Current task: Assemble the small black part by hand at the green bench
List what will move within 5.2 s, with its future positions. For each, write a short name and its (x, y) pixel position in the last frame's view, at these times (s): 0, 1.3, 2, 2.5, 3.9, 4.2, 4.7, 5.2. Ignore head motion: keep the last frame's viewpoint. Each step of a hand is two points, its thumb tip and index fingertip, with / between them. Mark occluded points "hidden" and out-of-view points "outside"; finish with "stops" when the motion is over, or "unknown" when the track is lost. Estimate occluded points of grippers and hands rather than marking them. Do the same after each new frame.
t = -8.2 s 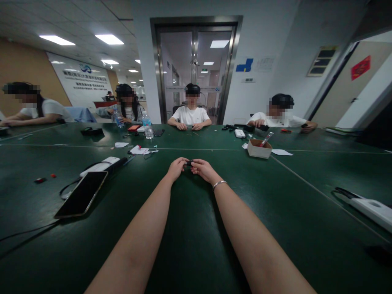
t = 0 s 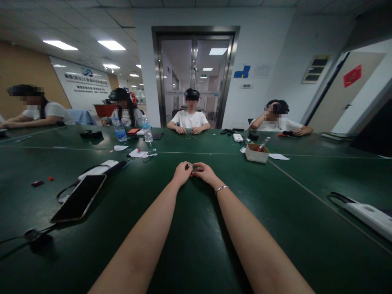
right hand: (199, 175)/(199, 166) (204, 166)/(201, 166) (202, 171)/(202, 167) stops

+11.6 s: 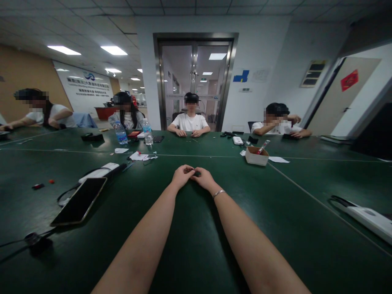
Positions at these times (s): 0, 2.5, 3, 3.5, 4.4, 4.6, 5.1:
small black plastic part: (194, 171) (176, 188) (187, 166) (193, 170) stops
left hand: (200, 172)/(199, 170) (184, 192)/(186, 190) (194, 164)/(194, 164) (197, 166)/(196, 166) (196, 167)/(195, 167) (196, 168)/(196, 168) (196, 167)/(195, 171)

